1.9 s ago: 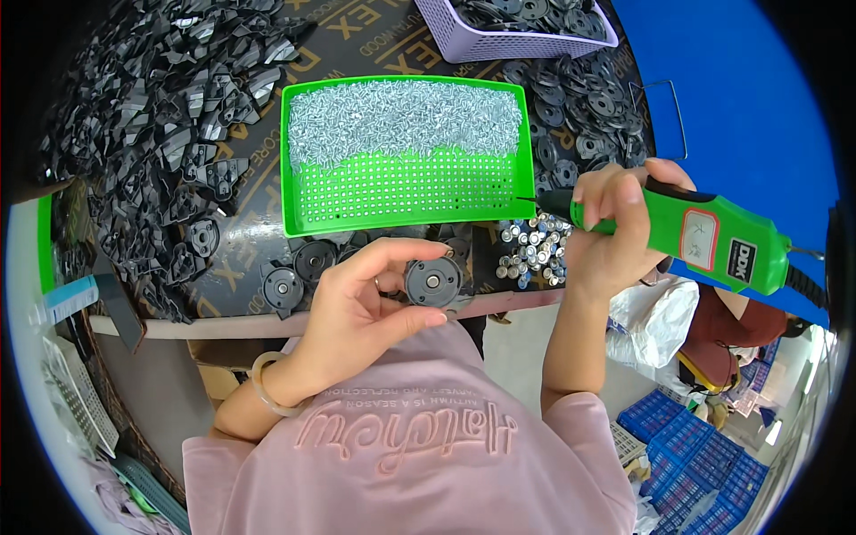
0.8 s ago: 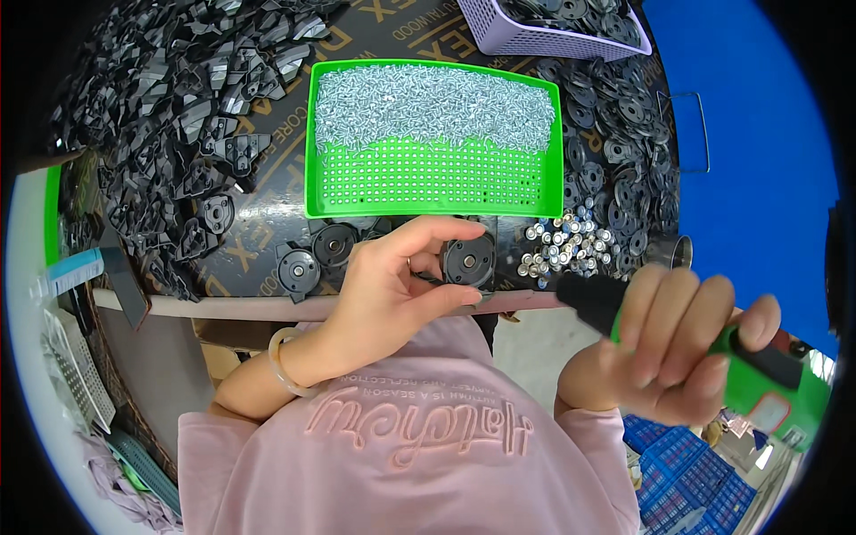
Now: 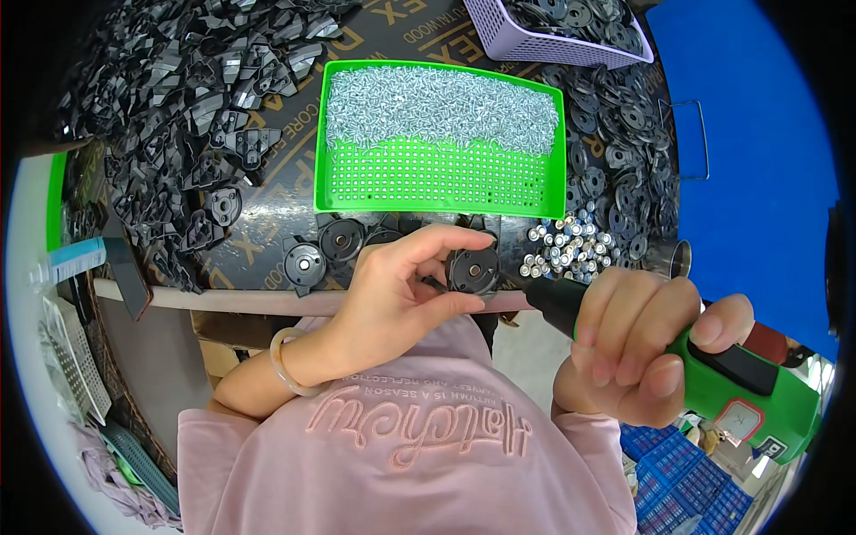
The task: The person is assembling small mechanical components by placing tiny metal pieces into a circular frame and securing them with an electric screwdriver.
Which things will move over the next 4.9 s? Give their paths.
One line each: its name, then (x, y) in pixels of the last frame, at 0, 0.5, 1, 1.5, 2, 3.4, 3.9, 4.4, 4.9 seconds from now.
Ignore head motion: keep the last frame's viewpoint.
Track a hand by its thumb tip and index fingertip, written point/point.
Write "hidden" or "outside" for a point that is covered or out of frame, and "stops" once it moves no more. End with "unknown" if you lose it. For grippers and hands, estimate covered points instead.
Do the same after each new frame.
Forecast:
green electric screwdriver: (706, 374) (702, 372) (702, 243) (697, 237) (733, 336) (705, 346) (719, 328) (693, 235) (740, 338)
left hand: (473, 305)/(486, 240) (472, 307)/(489, 243) (470, 290)/(488, 232) (473, 290)/(480, 223) (475, 295)/(484, 232) (476, 303)/(491, 242) (472, 294)/(485, 234) (476, 288)/(479, 221) (472, 285)/(478, 223)
right hand: (664, 382)/(712, 327) (647, 366)/(686, 332) (644, 192)/(676, 175) (633, 177)/(666, 166) (713, 335)/(745, 284) (657, 341)/(695, 297) (693, 325)/(720, 264) (625, 175)/(659, 164) (723, 333)/(753, 278)

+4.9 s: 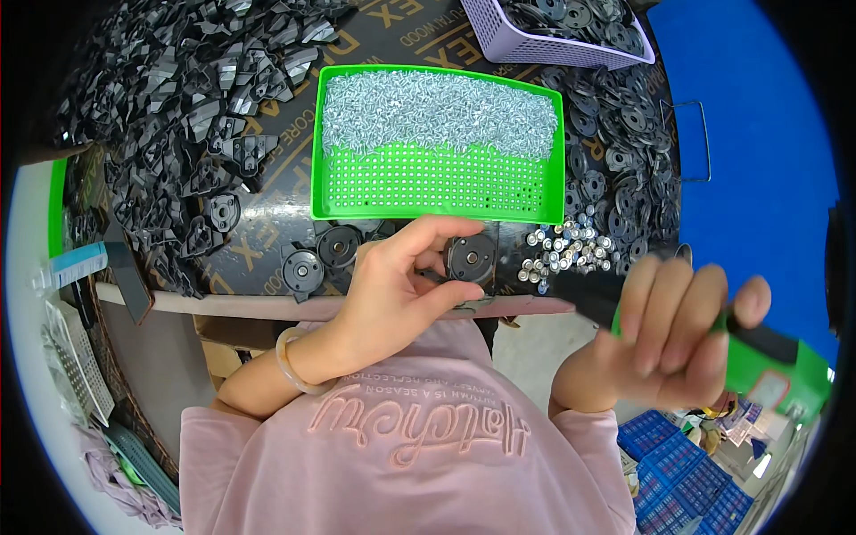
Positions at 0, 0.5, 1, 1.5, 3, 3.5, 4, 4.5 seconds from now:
green electric screwdriver: (733, 352) (688, 384) (661, 397) (719, 348) (675, 236) (744, 349) (699, 394) (680, 392)
black round plastic assembly: (471, 258) (472, 267) (467, 269) (276, 346) hidden hidden hidden hidden
black round plastic assembly: (302, 270) (302, 270) (302, 270) (302, 270) (381, 265) (424, 257) (456, 267) (459, 273)
left hand: (468, 291)/(473, 229) (472, 296)/(479, 242) (468, 300)/(473, 244) (279, 374)/(291, 321) (380, 266)/(383, 224) (429, 292)/(436, 224) (455, 301)/(465, 240) (455, 308)/(469, 243)
right hand: (716, 347)/(749, 290) (642, 396)/(686, 342) (584, 411)/(639, 362) (721, 353)/(753, 282) (592, 174)/(637, 164) (713, 335)/(751, 270) (645, 392)/(707, 329) (614, 372)/(662, 336)

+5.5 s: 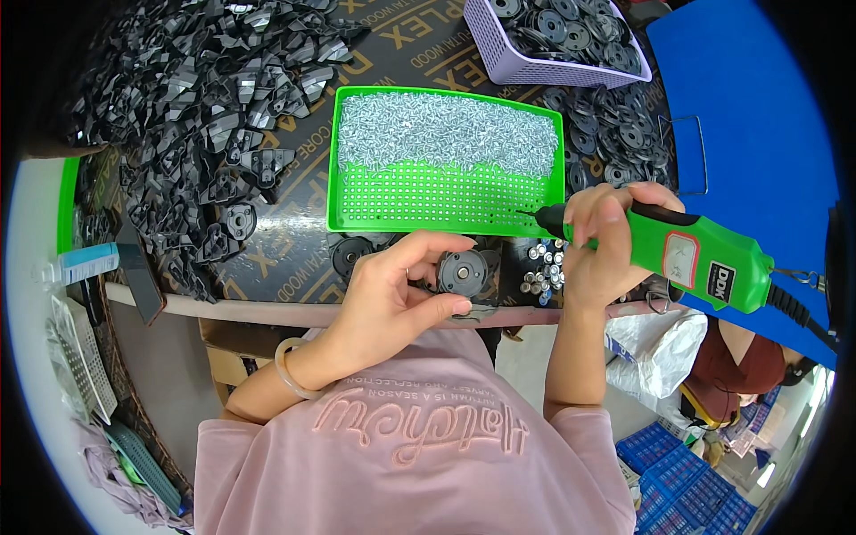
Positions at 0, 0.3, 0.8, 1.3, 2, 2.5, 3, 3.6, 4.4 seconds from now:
green electric screwdriver: (671, 249) (705, 288) (685, 363) (658, 389) (661, 236) (693, 287) (658, 395) (635, 411) (679, 267)
black round plastic assembly: (463, 273) (465, 281) (471, 292) (468, 301) (456, 274) (453, 269) (463, 278) (455, 283) hidden
left hand: (465, 304)/(469, 244) (467, 312)/(471, 254) (459, 323)/(473, 265) (465, 324)/(481, 272) (460, 306)/(461, 245) (457, 302)/(455, 242) (464, 310)/(468, 251) (450, 318)/(461, 262) (331, 274)/(299, 247)
right hand: (602, 195)/(642, 183) (661, 246)/(696, 224) (586, 354)/(675, 304) (578, 387)/(629, 339) (586, 188)/(626, 170) (633, 250)/(677, 218) (589, 396)/(645, 337) (553, 433)/(620, 367) (615, 219)/(658, 194)

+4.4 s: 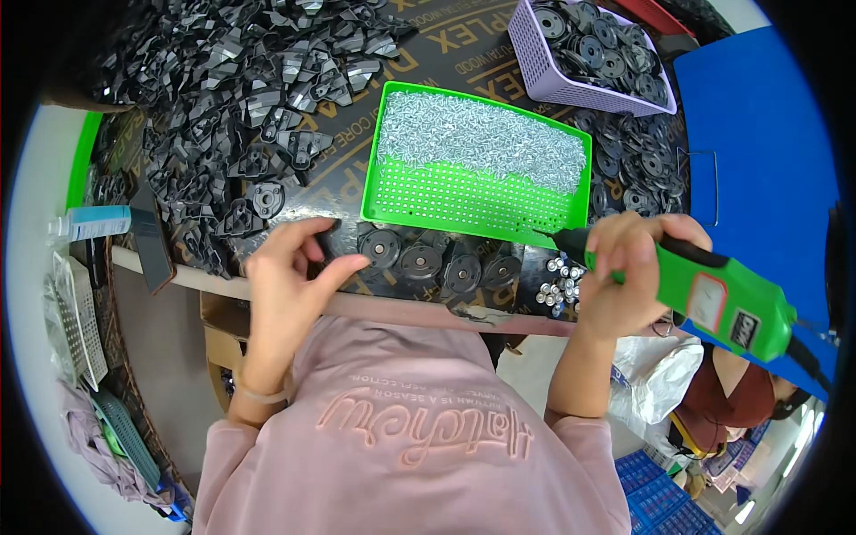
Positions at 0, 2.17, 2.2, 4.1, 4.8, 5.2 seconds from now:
green electric screwdriver: (693, 286) (705, 346) (701, 332) (704, 382) (710, 395) (707, 399)
black round plastic assembly: (380, 247) (472, 278) (472, 277) (469, 262) (471, 276) (479, 274)
left hand: (354, 264)/(325, 234) (468, 309)/(488, 254) (470, 308)/(489, 251) (473, 292)/(498, 255) (485, 298)/(492, 291) (482, 302)/(508, 247)
right hand: (641, 237)/(679, 219) (662, 320)/(701, 280) (660, 298)/(696, 265) (663, 383)/(709, 341) (679, 405)/(715, 361) (675, 405)/(713, 361)

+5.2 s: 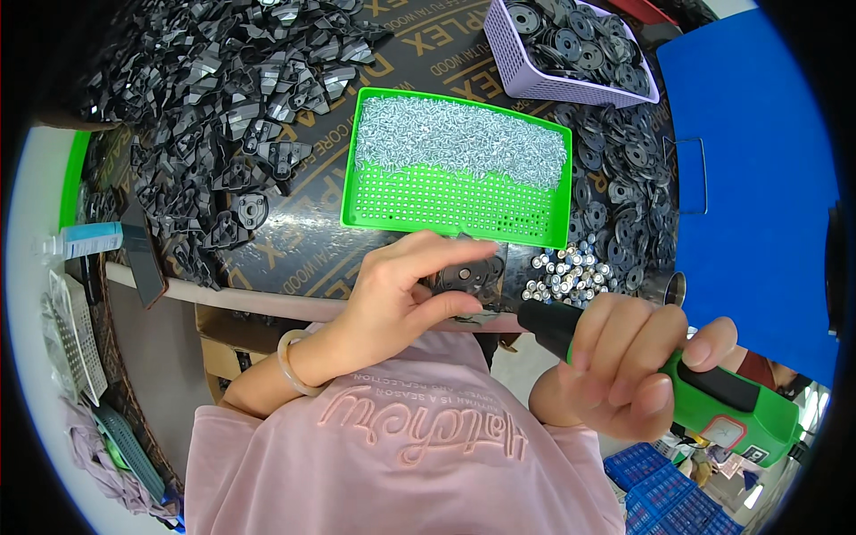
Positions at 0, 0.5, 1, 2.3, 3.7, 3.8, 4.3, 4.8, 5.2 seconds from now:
green electric screwdriver: (695, 393) (678, 387) (659, 413) hidden (652, 407) (656, 404) (719, 307) (725, 297) (726, 305)
black round plastic assembly: (463, 274) (470, 289) (469, 305) (460, 265) (468, 283) (466, 282) (227, 349) hidden hidden
left hand: (467, 302)/(489, 246) (463, 321)/(479, 241) (474, 327)/(494, 274) (452, 298)/(464, 235) (454, 311)/(482, 252) (453, 313)/(478, 254) (231, 368)/(240, 327) (446, 410)/(477, 381) (622, 522)/(610, 494)
right hand: (660, 400)/(700, 353) (619, 389)/(676, 338) (586, 407)/(644, 368) unknown

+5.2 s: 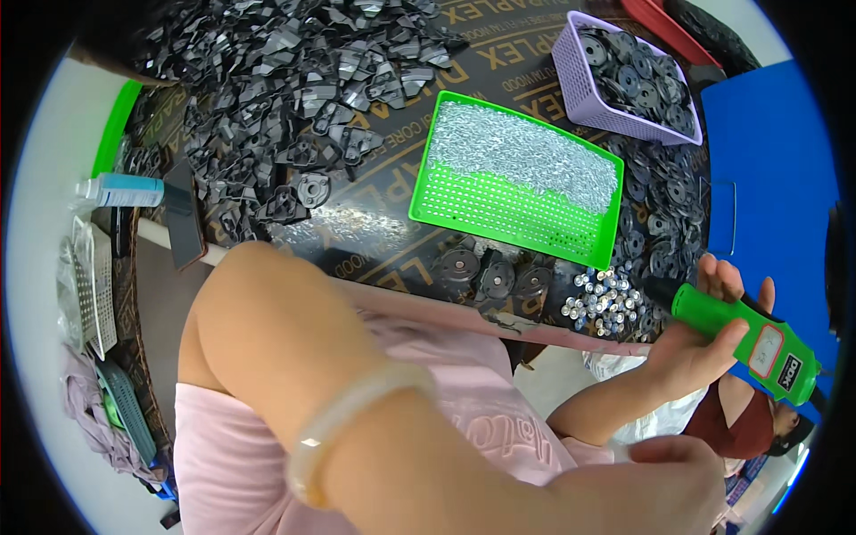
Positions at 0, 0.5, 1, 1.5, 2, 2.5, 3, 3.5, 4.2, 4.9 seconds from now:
green electric screwdriver: (742, 334) (734, 349) (730, 316) (700, 299) (698, 294) (702, 287) (699, 286) (735, 334) (704, 387) (720, 340)
black round plastic assembly: (459, 265) (459, 265) (459, 265) (459, 265) (459, 265) (459, 265) (451, 307) (508, 281) (518, 295) (519, 279)
black plastic bracket: (358, 144) (358, 144) (358, 144) (342, 141) (384, 209) (343, 226) stops
left hand: (640, 522)/(634, 493) (574, 523)/(574, 516) (337, 145)/(347, 115) (339, 153)/(328, 126) (390, 218)/(381, 185) (445, 280)/(429, 252) (455, 314)/(448, 280) (503, 307)/(521, 262) (503, 321)/(530, 270) (511, 310)/(530, 253)
right hand: (742, 329)/(759, 276) (732, 337)/(753, 287) (711, 301)/(725, 256) (652, 253)/(681, 246) (649, 245)/(679, 242) (651, 239)/(680, 235) (645, 235)/(677, 230) (709, 303)/(733, 279) (658, 384)/(693, 354) (687, 305)/(720, 283)

